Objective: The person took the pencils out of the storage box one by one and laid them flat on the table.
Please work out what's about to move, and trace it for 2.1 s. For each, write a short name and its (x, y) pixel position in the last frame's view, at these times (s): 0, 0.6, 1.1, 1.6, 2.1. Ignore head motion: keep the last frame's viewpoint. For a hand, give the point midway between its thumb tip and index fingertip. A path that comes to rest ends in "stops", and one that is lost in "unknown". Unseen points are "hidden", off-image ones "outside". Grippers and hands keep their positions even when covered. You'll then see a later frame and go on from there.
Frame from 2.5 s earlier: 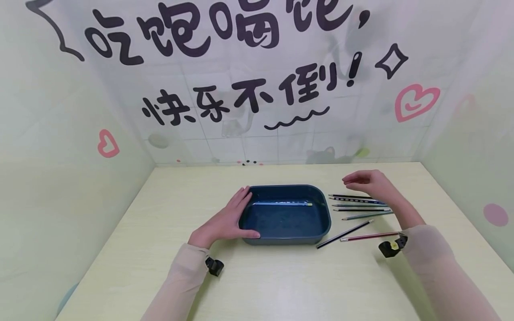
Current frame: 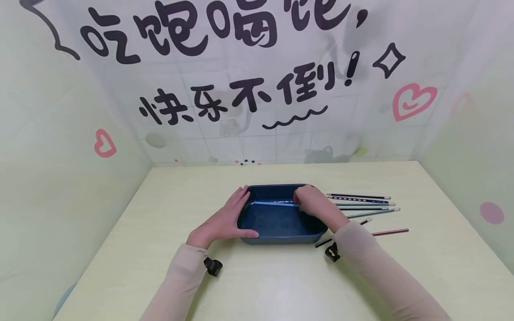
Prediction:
light blue pencil: (281, 204) (277, 210) (276, 207) (281, 201) (301, 191)
right hand: (291, 205) (287, 211) (284, 208) (295, 202) (316, 195)

